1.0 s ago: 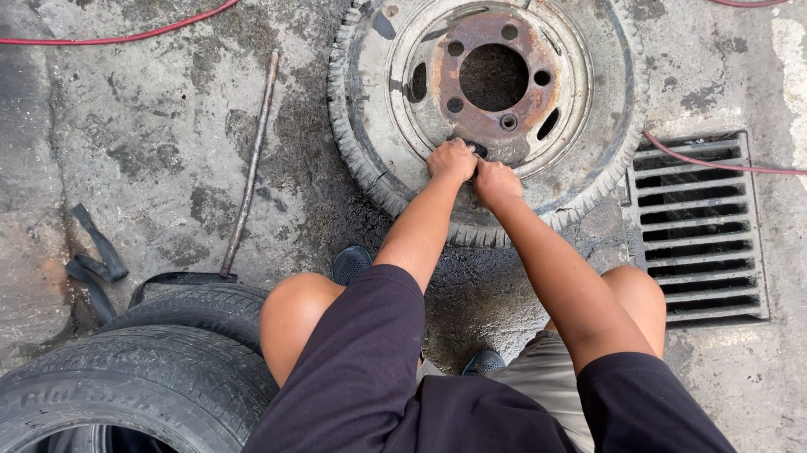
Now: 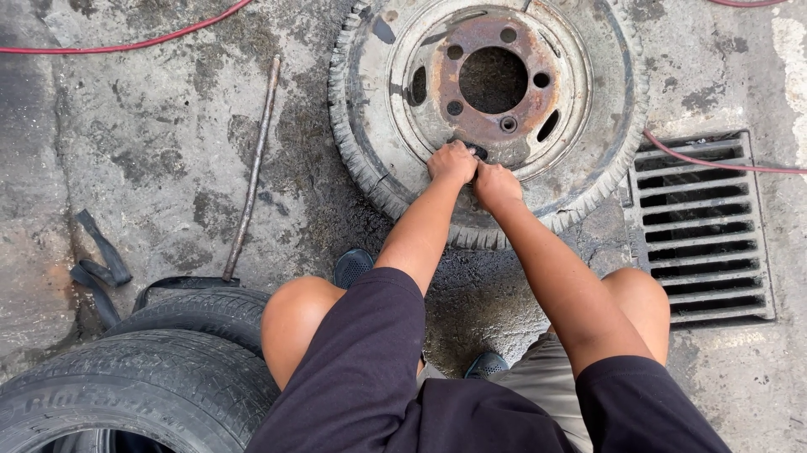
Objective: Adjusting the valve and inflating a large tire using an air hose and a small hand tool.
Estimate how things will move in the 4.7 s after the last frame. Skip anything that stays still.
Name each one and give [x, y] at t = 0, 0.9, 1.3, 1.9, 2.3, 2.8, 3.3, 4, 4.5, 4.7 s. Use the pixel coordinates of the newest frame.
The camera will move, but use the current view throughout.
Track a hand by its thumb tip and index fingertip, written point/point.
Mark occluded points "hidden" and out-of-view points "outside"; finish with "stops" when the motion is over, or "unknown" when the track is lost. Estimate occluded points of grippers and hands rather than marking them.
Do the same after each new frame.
right hand: [484, 175]/[475, 165] [483, 171]/[477, 181] [479, 170]/[473, 178] [474, 170]/[469, 179] [472, 171]/[467, 180] [473, 169]/[466, 178] [472, 169]/[465, 178] [476, 171]/[469, 180] [472, 168]/[465, 172] [475, 168]/[469, 172]

